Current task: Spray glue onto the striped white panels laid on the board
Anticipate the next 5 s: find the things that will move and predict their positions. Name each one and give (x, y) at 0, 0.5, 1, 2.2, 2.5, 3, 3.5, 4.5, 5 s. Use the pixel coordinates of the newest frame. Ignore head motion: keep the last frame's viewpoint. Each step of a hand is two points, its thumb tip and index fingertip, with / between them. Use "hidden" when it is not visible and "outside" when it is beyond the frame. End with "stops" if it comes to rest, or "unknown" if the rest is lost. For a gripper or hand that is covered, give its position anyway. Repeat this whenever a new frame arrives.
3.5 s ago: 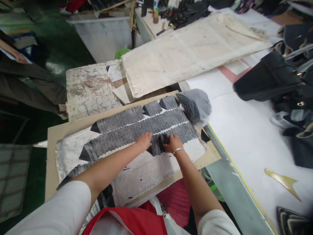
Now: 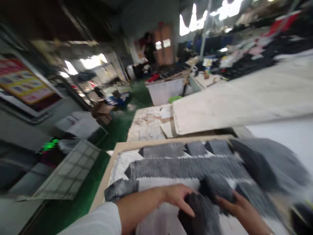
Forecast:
bunch of grey triangular panels: (205, 208) (186, 205) (157, 219) (123, 214) (124, 215) (126, 211) (124, 216) (127, 215) (122, 219)
left hand: (198, 214)/(201, 205) (181, 202)/(187, 185) (152, 211)/(160, 202) (102, 211)/(106, 192) (101, 213)/(107, 193) (101, 213)/(107, 193) (101, 213)/(106, 194) (103, 214)/(107, 196) (101, 217)/(106, 202)

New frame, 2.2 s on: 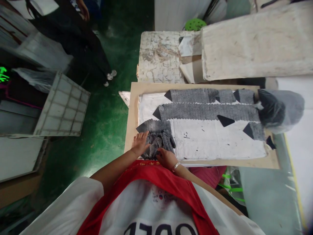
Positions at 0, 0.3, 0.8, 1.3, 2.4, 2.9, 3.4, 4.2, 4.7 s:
left hand: (149, 144)/(148, 131) (148, 145)/(149, 132) (149, 145)/(148, 132) (148, 144)/(147, 133) (150, 145)/(148, 134) (149, 147)/(151, 138) (161, 135)/(161, 132) (162, 141)/(158, 137) (151, 144)/(154, 136)
right hand: (157, 156)/(156, 152) (153, 152)/(155, 149) (150, 156)/(150, 151) (154, 149)/(155, 147) (148, 158)/(153, 164) (171, 138)/(172, 137) (197, 135)/(195, 137) (206, 132)/(205, 132) (224, 116)/(225, 115)

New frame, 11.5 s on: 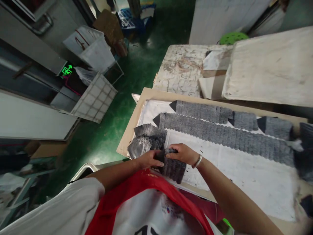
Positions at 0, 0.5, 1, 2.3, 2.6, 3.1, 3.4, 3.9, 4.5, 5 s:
bunch of grey triangular panels: (170, 164) (145, 153) (148, 149) (148, 149) (148, 149) (148, 149) hidden hidden hidden hidden
bunch of grey triangular panels: (164, 121) (164, 121) (164, 121) (164, 122) (165, 119) (155, 131) (145, 146) (152, 153) stops
left hand: (164, 167)/(167, 158) (139, 155)/(143, 153) (142, 159)/(145, 153) (145, 149)/(143, 142) (159, 121)/(160, 111) (147, 127)/(152, 123) (137, 150)/(138, 138) (139, 153)/(141, 152) (140, 152)/(143, 152) (141, 150)/(144, 150)
right hand: (164, 155)/(168, 156) (141, 144)/(146, 143) (166, 118)/(168, 115) (167, 116)/(169, 117) (165, 117)/(167, 116) (154, 124)/(155, 120) (145, 147)/(147, 141) (161, 134)/(164, 133) (181, 117)/(184, 115) (180, 118)/(183, 118)

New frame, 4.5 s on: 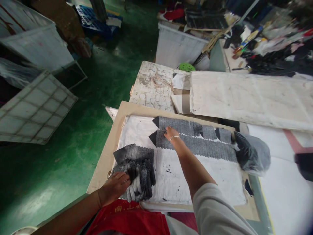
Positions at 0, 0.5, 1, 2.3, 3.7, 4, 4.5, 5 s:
bunch of grey triangular panels: (159, 138) (159, 138) (160, 138) (131, 178) (137, 176) stops
bunch of grey triangular panels: (165, 123) (165, 123) (165, 123) (165, 123) (169, 122) (171, 124) (168, 124) (161, 117)
left hand: (127, 185)/(129, 184) (128, 182)/(131, 181) (127, 180)/(134, 176) (123, 192)/(129, 190) (168, 124)/(170, 121) (168, 124)/(168, 125) (165, 122)/(164, 124) (157, 114)/(159, 114)
right hand: (164, 133)/(166, 130) (163, 133)/(165, 133) (159, 131)/(162, 131) (132, 171)/(139, 166) unknown

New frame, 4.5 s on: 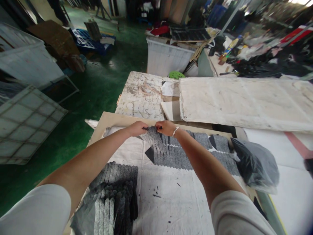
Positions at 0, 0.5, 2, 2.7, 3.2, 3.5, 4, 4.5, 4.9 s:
bunch of grey triangular panels: (153, 134) (142, 127) (93, 215) (110, 215) stops
bunch of grey triangular panels: (156, 155) (156, 155) (156, 155) (157, 154) (157, 156) (157, 167) (157, 169) (164, 163) (162, 156)
bunch of grey triangular panels: (169, 157) (169, 157) (169, 157) (168, 155) (168, 159) (176, 185) (186, 179) (182, 159) (181, 157)
left hand: (147, 132)/(147, 134) (136, 124)/(140, 124) (87, 213)/(95, 194) (148, 153)/(152, 148) (153, 153)/(157, 149) (151, 169)/(158, 160) (157, 171)/(160, 158) (167, 162)/(165, 150) (161, 158)/(167, 148)
right hand: (155, 131)/(156, 130) (150, 124)/(147, 122) outside/(98, 233) (170, 152)/(171, 147) (169, 160)/(169, 157) (176, 183)/(174, 175) (191, 177)/(187, 167) (191, 157)/(192, 143) (191, 156)/(194, 144)

